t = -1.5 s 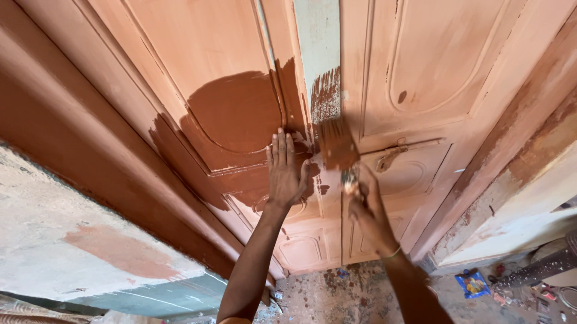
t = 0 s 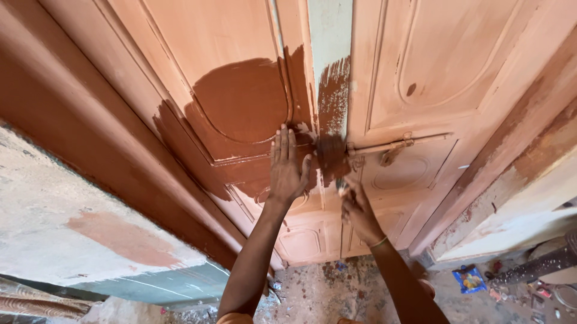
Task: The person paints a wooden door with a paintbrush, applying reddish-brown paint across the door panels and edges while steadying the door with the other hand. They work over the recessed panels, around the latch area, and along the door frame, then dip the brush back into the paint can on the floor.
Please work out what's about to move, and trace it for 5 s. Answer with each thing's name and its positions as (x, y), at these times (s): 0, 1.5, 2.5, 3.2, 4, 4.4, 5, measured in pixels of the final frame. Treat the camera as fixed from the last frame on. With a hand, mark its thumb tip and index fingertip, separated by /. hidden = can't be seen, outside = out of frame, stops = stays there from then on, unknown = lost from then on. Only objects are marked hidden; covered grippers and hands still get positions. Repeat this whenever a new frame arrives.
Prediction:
wide paintbrush with wooden handle: (338, 173) (393, 163) (390, 163) (323, 165) (322, 161) (314, 191) (304, 198)
left hand: (308, 155)/(288, 129) (301, 169)/(282, 145) (290, 168)/(271, 145) (281, 168)/(262, 145) (285, 167)/(266, 143) (281, 166)/(262, 144) (275, 174)/(257, 153)
right hand: (343, 197)/(344, 176) (383, 188)/(392, 171) (390, 176)/(385, 166) (327, 183)/(321, 166) (335, 184)/(323, 167) (324, 200)/(314, 194) (316, 215)/(308, 206)

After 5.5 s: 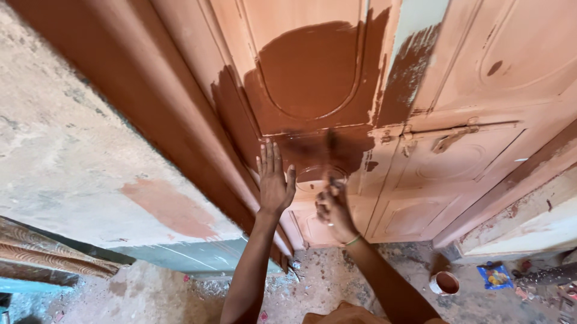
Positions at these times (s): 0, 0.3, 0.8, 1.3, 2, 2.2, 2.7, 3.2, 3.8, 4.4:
wide paintbrush with wooden handle: (327, 171) (293, 189) (355, 186) (282, 196) (302, 210) (291, 184) (291, 200) (270, 178) (276, 192) (274, 202)
left hand: (292, 165)/(274, 143) (272, 170)/(253, 148) (271, 179)/(257, 156) (264, 185)/(251, 162) (268, 190)/(256, 165) (266, 190)/(254, 164) (261, 192)/(248, 166) (259, 198)/(245, 174) (253, 200)/(238, 177) (259, 202)/(243, 178)
right hand: (327, 188)/(326, 179) (299, 195)/(294, 193) (353, 195)/(355, 190) (284, 209)/(280, 203) (298, 209)/(303, 202) (292, 195)/(292, 181) (293, 209)/(295, 197) (273, 203)/(272, 182) (277, 199)/(277, 184) (271, 215)/(270, 196)

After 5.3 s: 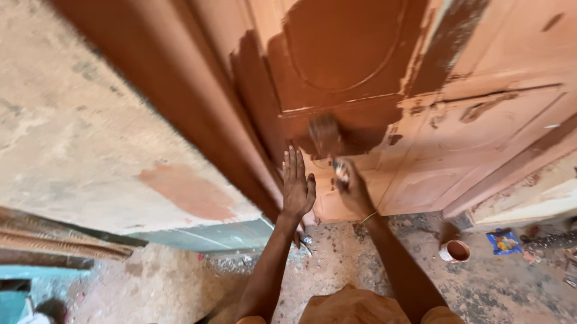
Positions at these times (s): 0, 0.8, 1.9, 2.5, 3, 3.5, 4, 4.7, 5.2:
wide paintbrush with wooden handle: (332, 151) (452, 128) (415, 148) (399, 172) (407, 139) (380, 181) (450, 92) (460, 65) (445, 77)
left hand: (311, 174)/(296, 150) (389, 157)/(376, 129) (380, 161)/(363, 137) (376, 164)/(360, 139) (371, 166)/(355, 141) (363, 168)/(347, 143) (373, 150)/(356, 122) (394, 111)/(378, 76) (394, 110)/(377, 76)
right hand: (335, 176)/(336, 156) (453, 159)/(455, 136) (413, 173)/(415, 154) (394, 180)/(394, 167) (405, 168)/(409, 146) (373, 191)/(374, 177) (457, 132)/(455, 102) (486, 90)/(459, 62) (457, 106)/(445, 76)

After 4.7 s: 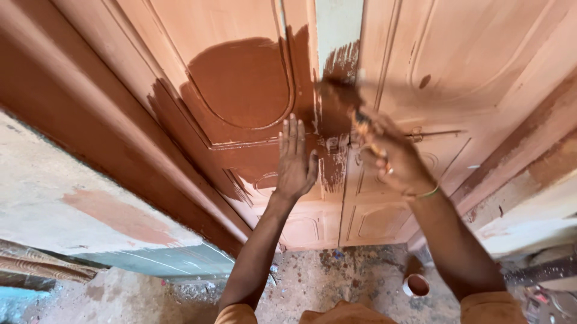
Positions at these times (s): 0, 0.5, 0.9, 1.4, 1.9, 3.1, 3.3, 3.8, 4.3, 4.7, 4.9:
wide paintbrush with wooden handle: (355, 115) (347, 124) (355, 109) (372, 80) (368, 132) (435, 55) (440, 52) (377, 162) (458, 32) (379, 140) (388, 154)
left hand: (314, 150)/(297, 119) (313, 149)/(296, 119) (316, 152)/(300, 123) (313, 153)/(298, 124) (325, 152)/(310, 122) (342, 144)/(327, 115) (340, 147)/(326, 119) (341, 152)/(327, 121) (339, 152)/(323, 122) (338, 154)/(321, 126) (339, 156)/(323, 128)
right hand: (372, 138)/(359, 112) (356, 150)/(350, 123) (378, 123)/(354, 108) (378, 121)/(377, 84) (388, 147)/(369, 132) (452, 92)/(446, 50) (451, 102)/(449, 58) (399, 176)/(378, 161) (485, 79)/(468, 33) (401, 159)/(390, 138) (406, 170)/(396, 148)

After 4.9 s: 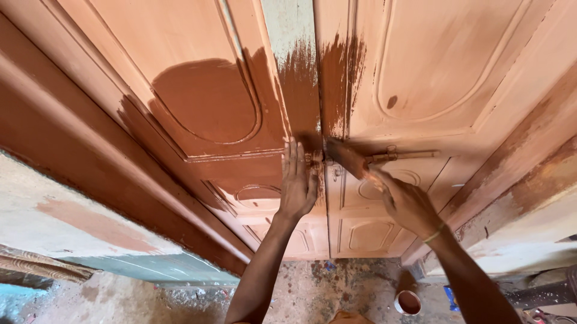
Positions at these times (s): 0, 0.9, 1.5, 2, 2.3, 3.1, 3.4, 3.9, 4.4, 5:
wide paintbrush with wooden handle: (362, 171) (367, 154) (385, 141) (415, 81) (385, 150) (374, 168) (380, 125) (370, 153) (356, 179) (351, 159)
left hand: (312, 172)/(297, 143) (318, 171)/(302, 144) (319, 174)/(306, 144) (323, 172)/(308, 145) (322, 173)/(307, 145) (325, 179)/(313, 152) (319, 183)/(304, 155) (314, 180)/(301, 153) (310, 181)/(295, 154) (311, 178)/(293, 152)
right hand: (380, 188)/(369, 166) (392, 172)/(373, 149) (404, 162)/(389, 140) (423, 119)/(424, 91) (404, 171)/(390, 146) (403, 183)/(381, 163) (397, 158)/(390, 134) (388, 176)/(376, 150) (376, 191)/(362, 172) (375, 178)/(356, 156)

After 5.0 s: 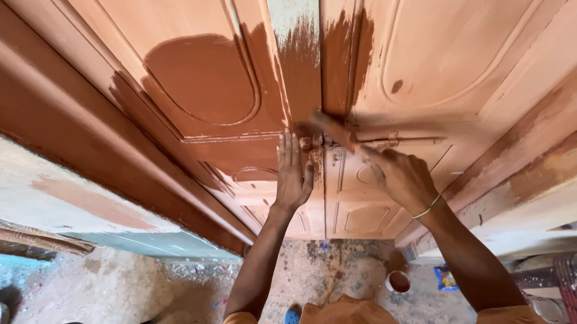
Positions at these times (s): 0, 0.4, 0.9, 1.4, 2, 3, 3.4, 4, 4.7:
wide paintbrush with wooden handle: (352, 143) (356, 100) (347, 159) (345, 89) (309, 166) (290, 177) (305, 137) (315, 202) (335, 169)
left hand: (309, 161)/(292, 134) (306, 160)/(289, 133) (300, 160)/(283, 134) (294, 161)/(276, 134) (274, 167)/(255, 144) (259, 169)/(245, 145) (266, 171)/(253, 146) (274, 175)/(260, 151) (292, 179)/(279, 155)
right hand: (375, 163)/(357, 141) (379, 130)/(370, 107) (370, 173)/(355, 156) (362, 125)/(349, 99) (318, 193)/(317, 171) (287, 201)/(293, 180) (300, 181)/(315, 145) (311, 214)/(317, 202) (335, 194)/(341, 178)

